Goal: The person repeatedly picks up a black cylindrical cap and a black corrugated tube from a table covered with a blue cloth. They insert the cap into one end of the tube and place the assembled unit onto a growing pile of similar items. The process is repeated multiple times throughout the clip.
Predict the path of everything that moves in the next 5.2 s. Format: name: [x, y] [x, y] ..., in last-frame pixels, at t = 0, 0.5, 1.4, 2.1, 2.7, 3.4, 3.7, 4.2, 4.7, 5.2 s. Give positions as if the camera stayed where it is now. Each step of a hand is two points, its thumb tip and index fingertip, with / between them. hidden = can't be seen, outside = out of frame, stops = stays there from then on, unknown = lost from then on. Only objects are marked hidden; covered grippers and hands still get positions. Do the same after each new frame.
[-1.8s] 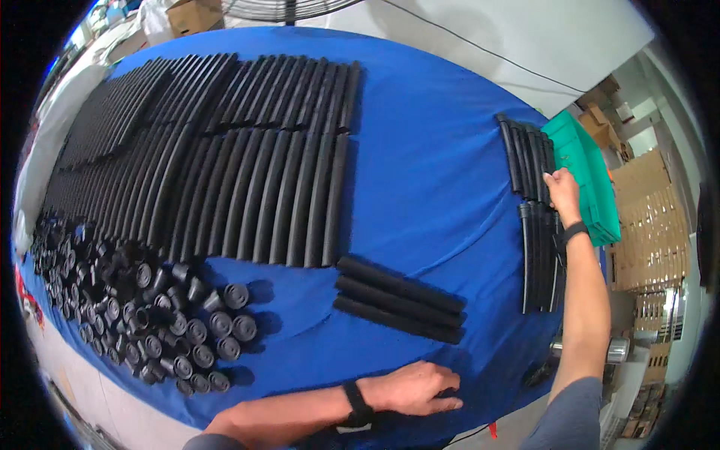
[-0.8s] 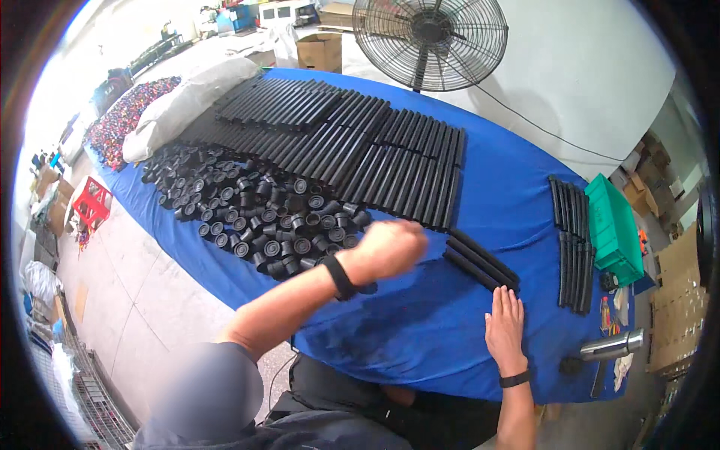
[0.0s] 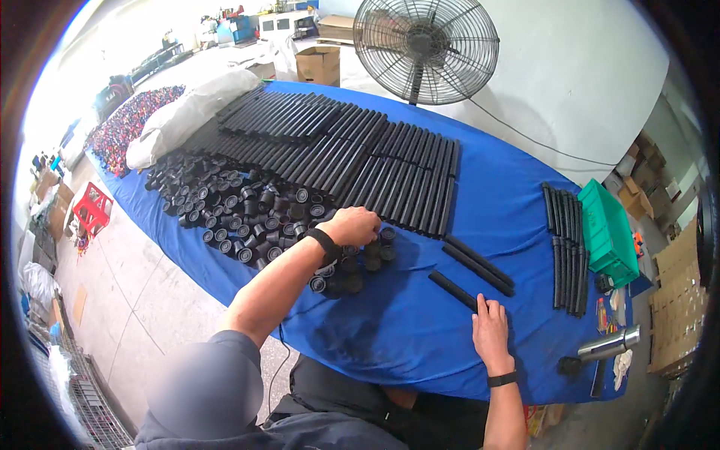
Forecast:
black tube: [458, 292] [458, 294] [496, 340] [476, 329] [509, 329] [481, 325] [482, 329] [479, 330] [481, 331] [503, 335]
black cylindrical cap: [370, 234] [368, 232] [460, 331] [445, 329] [453, 332] hidden hidden hidden hidden [469, 313]
left hand: [373, 238]/[375, 231] [365, 234]/[372, 228] [481, 333]/[499, 319] [463, 335]/[491, 331] [478, 330]/[483, 343] [480, 337]/[495, 330] [478, 335]/[496, 329] [476, 338]/[497, 334] [477, 338]/[497, 335] [472, 304]/[494, 300]
right hand: [475, 317]/[482, 296] [474, 317]/[480, 298] [487, 366]/[501, 361] [479, 363]/[491, 351] [502, 344]/[515, 335] [488, 354]/[508, 345] [487, 363]/[500, 355] [488, 364]/[497, 352] [486, 367]/[498, 354] [502, 355]/[497, 350]

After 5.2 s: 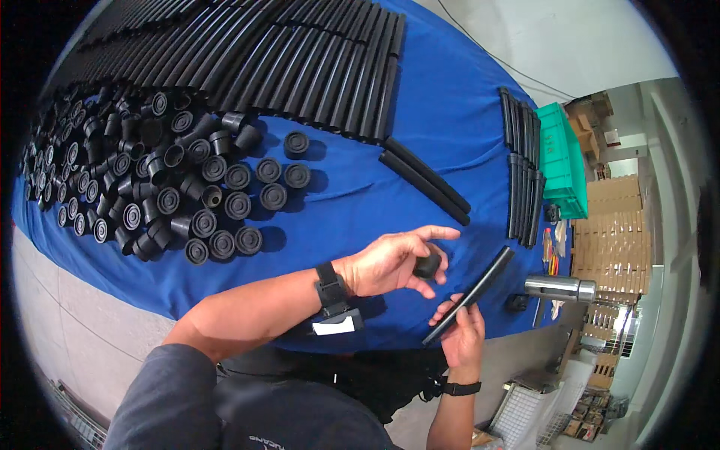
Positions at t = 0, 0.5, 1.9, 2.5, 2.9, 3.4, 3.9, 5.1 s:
black tube: [469, 296] [453, 297] [395, 295] [393, 292] [394, 297] [393, 291] [401, 295] [419, 293]
black cylindrical cap: [426, 264] [431, 267] [396, 223] [395, 222] [390, 240] [389, 223] [400, 236] [414, 236]
left hand: [431, 254]/[456, 243] [430, 236]/[444, 253] [391, 178]/[409, 220] [390, 184]/[410, 219] [386, 172]/[412, 218] [387, 171]/[406, 218] [415, 198]/[419, 230] [439, 241]/[419, 254]
right hand: [460, 307]/[452, 297] [456, 299]/[443, 296] [406, 328]/[386, 309] [390, 328]/[390, 304] [388, 336]/[404, 308] [383, 333]/[407, 301] [388, 339]/[403, 313] [411, 347]/[406, 333]

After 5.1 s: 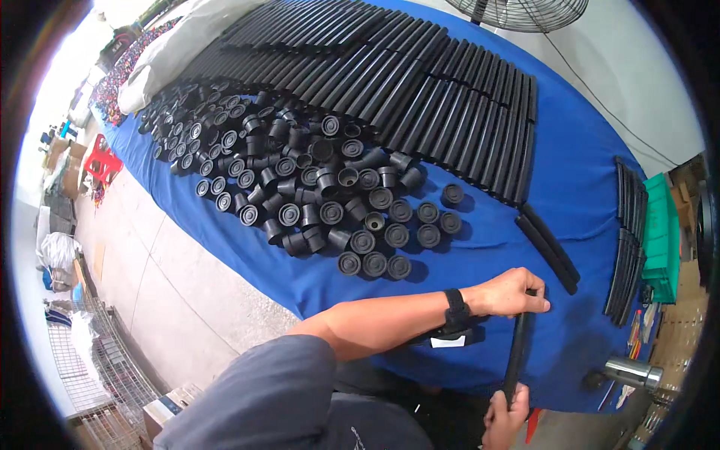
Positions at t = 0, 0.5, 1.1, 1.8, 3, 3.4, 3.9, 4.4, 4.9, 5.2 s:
black cylindrical cap: [529, 294] [527, 289] [527, 290] [527, 288] [527, 289] [527, 287] [529, 285] [519, 283] stops
right hand: [495, 394]/[494, 382] [497, 391]/[502, 383] [510, 386]/[515, 379] [507, 398]/[517, 390] [505, 393]/[505, 389] [502, 391]/[507, 386] [508, 390]/[514, 385] [498, 390]/[513, 384] [506, 386]/[502, 388] [502, 387]/[504, 387]

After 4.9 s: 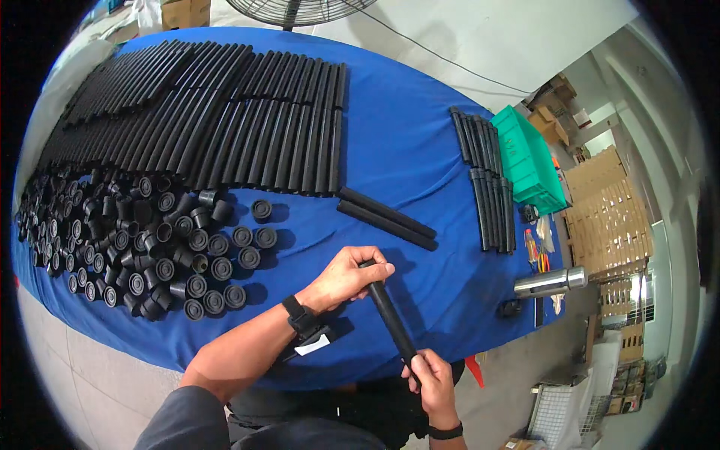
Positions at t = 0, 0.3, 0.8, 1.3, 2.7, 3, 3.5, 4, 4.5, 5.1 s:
black tube: [393, 321] [394, 321] [451, 304] [495, 156] [499, 149] stops
black tube: [387, 226] [387, 226] [387, 226] [387, 226] [387, 226] [387, 226] [393, 228] [370, 265] [457, 297] [451, 300]
black cylindrical cap: [368, 267] [371, 268] [458, 256] [492, 129] [497, 134] [493, 130] stops
left hand: [394, 267]/[385, 277] [396, 272]/[388, 276] [451, 272]/[453, 251] [448, 299]/[447, 289] [450, 306]/[437, 306] [454, 294]/[431, 303] [411, 267]/[419, 230] [358, 271]/[372, 261] [431, 295]/[452, 279] [224, 205]/[230, 183]
right hand: [409, 359]/[409, 361] [406, 361]/[411, 359] [438, 351]/[444, 354] [494, 175]/[501, 181] [487, 158]/[494, 157] [474, 267]/[472, 262] [458, 295]/[456, 287] [472, 297]/[462, 279] [451, 318]/[444, 309] [444, 314]/[439, 309]

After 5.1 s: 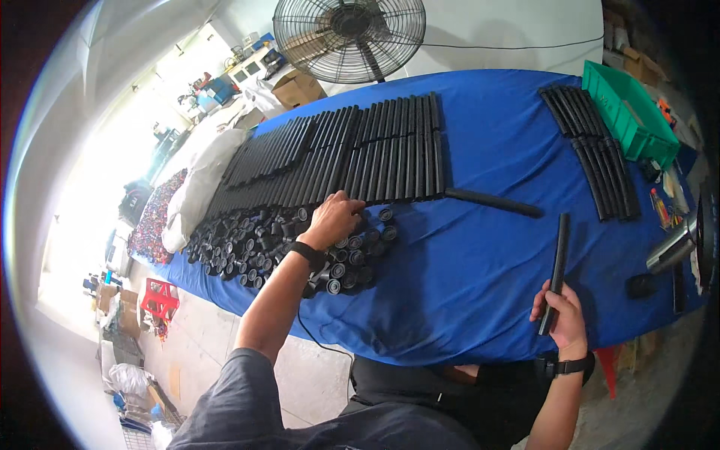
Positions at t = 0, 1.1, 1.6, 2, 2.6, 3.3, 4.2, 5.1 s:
black tube: [557, 274] [554, 272] [511, 300] [505, 291] [543, 279] [508, 287] [504, 305] [538, 287]
black cylindrical cap: [357, 214] [491, 268] [471, 306] [474, 303] [481, 303] [477, 306] [468, 312] [490, 261]
left hand: [357, 219]/[361, 204] [484, 256]/[503, 240] [486, 299]/[517, 286] [486, 297]/[518, 286] [498, 289]/[516, 291] [494, 293]/[521, 282] [477, 312]/[511, 304] [478, 237]/[493, 243]
right hand: [550, 291]/[547, 286] [547, 294]/[544, 287] [523, 322]/[543, 309] [521, 318]/[533, 304] [541, 293]/[554, 274] [533, 307]/[553, 287] [522, 334]/[534, 315] [543, 303]/[536, 299]

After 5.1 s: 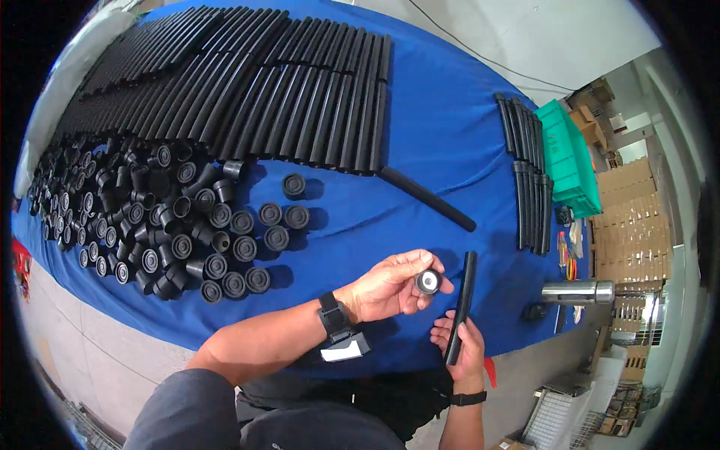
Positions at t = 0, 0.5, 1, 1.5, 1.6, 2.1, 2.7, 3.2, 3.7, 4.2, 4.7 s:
black tube: [462, 308] [462, 308] [462, 308] [445, 316] [427, 322] [400, 315] [399, 303] [409, 303] [409, 314] [403, 309] [392, 325]
black cylindrical cap: [429, 281] [426, 286] [426, 274] [395, 249] [393, 246] [396, 249] [392, 245] [401, 244] [402, 260] [396, 256] [385, 265]
left hand: [424, 252]/[440, 264] [422, 251]/[446, 271] [418, 258]/[444, 257] [402, 217]/[409, 242] [396, 209]/[405, 234] [383, 207]/[409, 240] [383, 211]/[403, 244] [397, 204]/[418, 233] [410, 221]/[415, 252] [396, 211]/[418, 237] [397, 224]/[401, 254]
right hand: [462, 322]/[450, 312] [463, 323]/[450, 313] [463, 325]/[451, 314] [448, 334]/[434, 318] [437, 343]/[421, 325] [408, 343]/[390, 330] [397, 343]/[398, 325] [389, 343]/[395, 327] [403, 363]/[408, 343] [400, 356]/[403, 345] [387, 369]/[375, 356]

